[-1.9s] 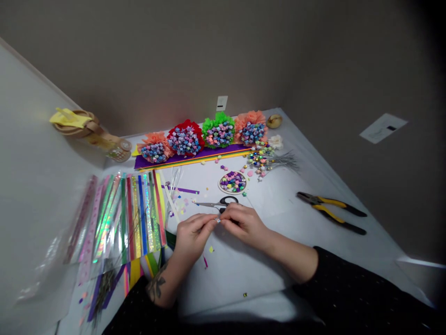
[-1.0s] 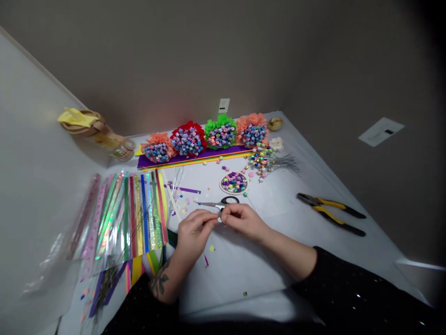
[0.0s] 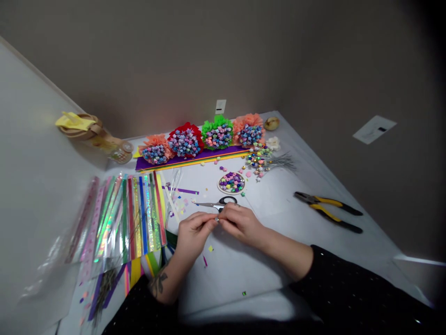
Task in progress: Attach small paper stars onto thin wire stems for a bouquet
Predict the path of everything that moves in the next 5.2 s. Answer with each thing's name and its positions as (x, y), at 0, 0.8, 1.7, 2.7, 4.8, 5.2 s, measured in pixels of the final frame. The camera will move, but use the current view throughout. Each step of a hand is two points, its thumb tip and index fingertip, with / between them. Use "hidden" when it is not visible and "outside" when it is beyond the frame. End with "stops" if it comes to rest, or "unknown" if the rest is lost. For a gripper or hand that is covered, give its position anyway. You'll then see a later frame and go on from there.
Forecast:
left hand: (214, 220)/(219, 218) (214, 221)/(220, 219) (215, 221)/(220, 219) (213, 220)/(216, 220) (118, 289)/(121, 281) (97, 303)/(98, 296)
right hand: (221, 221)/(219, 225) (217, 220)/(221, 224) (223, 222)/(220, 227) (222, 221)/(221, 227) (246, 185)/(239, 184) (238, 195)/(228, 194)

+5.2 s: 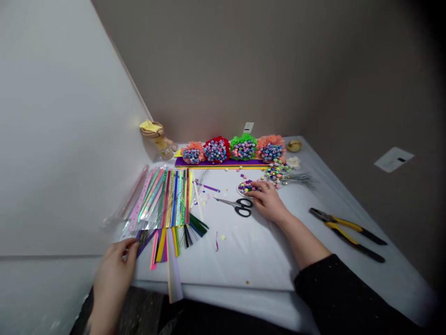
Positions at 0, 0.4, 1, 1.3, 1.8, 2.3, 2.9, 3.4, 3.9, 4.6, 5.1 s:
iridescent silver paper strip: hidden hidden (200, 183) (198, 182) (237, 199) (256, 196) (252, 202) (238, 209) (222, 222) (233, 203) (224, 200)
left hand: (140, 243)/(139, 242) (177, 225)/(176, 223) (197, 193)/(194, 195) (197, 191)/(196, 196) (227, 223)/(224, 226) (171, 198)/(169, 202) (182, 239)/(178, 245) (220, 215)/(223, 207) (228, 200)/(228, 207) (233, 204)/(230, 204) (235, 209)/(226, 198)
right hand: (254, 197)/(245, 195) (254, 196)/(246, 195) (251, 197)/(245, 196) (249, 196)/(244, 196) (237, 208)/(238, 212) (259, 188)/(252, 192) (249, 194)/(245, 199) (236, 202)/(229, 206) (241, 195)/(237, 194) (232, 205)/(236, 206) (231, 211)/(230, 204)

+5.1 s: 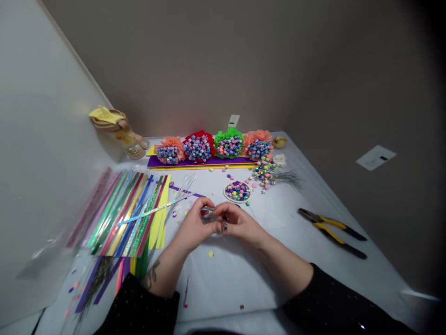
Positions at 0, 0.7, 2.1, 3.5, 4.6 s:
iridescent silver paper strip: (210, 214) (219, 213) (221, 217) (220, 220) (220, 215)
left hand: (225, 224)/(213, 209) (217, 216)/(217, 217) (211, 219)/(214, 219) (216, 211)/(214, 211) (216, 215)/(217, 218)
right hand: (220, 229)/(219, 218) (221, 220)/(223, 225) (227, 210)/(223, 211) (222, 217)/(219, 210) (222, 216)/(225, 220)

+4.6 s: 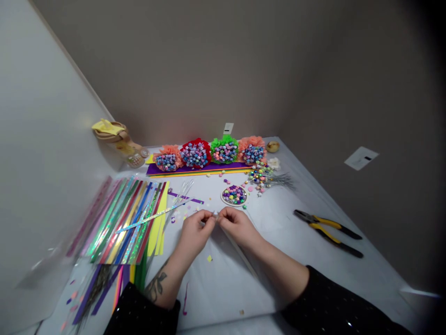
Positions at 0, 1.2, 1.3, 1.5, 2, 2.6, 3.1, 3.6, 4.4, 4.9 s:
iridescent silver paper strip: (217, 219) (215, 227) (217, 229) (212, 228) (208, 227) (211, 229) (203, 229) (210, 222) (215, 221) (219, 221)
left hand: (213, 219)/(215, 222) (205, 215)/(204, 221) (207, 215)/(204, 223) (206, 215)/(202, 220) (198, 211)/(197, 216) (203, 214)/(199, 219) (193, 207)/(193, 212) (203, 214)/(206, 217) (208, 215)/(210, 218) (213, 220)/(216, 224)
right hand: (219, 219)/(222, 223) (232, 203)/(222, 211) (229, 207)/(230, 214) (222, 216)/(226, 221) (236, 279)/(217, 269) (220, 236)/(213, 236) (208, 247)/(202, 249) (211, 223)/(214, 227) (213, 217)/(218, 221) (218, 216)/(215, 209)

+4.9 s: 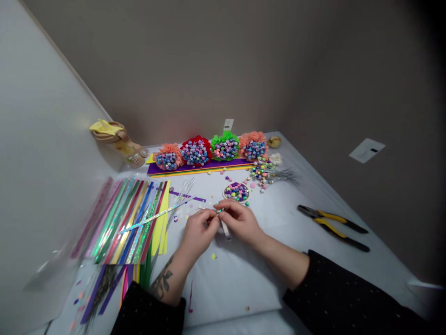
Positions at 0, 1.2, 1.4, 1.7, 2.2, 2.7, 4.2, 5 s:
iridescent silver paper strip: (222, 219) (217, 211) (218, 210) (220, 216) (227, 212) (221, 214) (224, 214) (225, 215)
right hand: (221, 214)/(217, 207) (223, 217)/(225, 218) (222, 218)/(225, 221) (219, 221)/(225, 223) (231, 203)/(235, 209) (221, 216)/(223, 218) (222, 216)/(225, 221) (221, 223)/(221, 221)

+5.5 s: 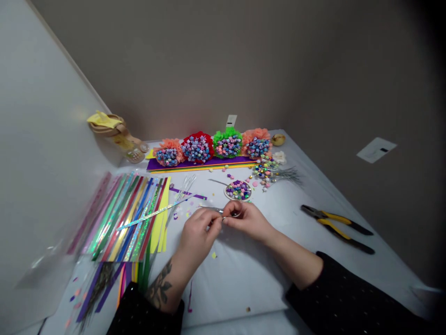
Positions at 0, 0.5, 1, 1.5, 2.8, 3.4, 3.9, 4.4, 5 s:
right hand: (221, 221)/(225, 219) (221, 220)/(226, 222) (222, 215)/(227, 220) (224, 218)/(228, 221) (226, 210)/(233, 217) (222, 219)/(228, 221) (226, 221)/(228, 222) (225, 217)/(229, 220) (225, 217)/(231, 220)

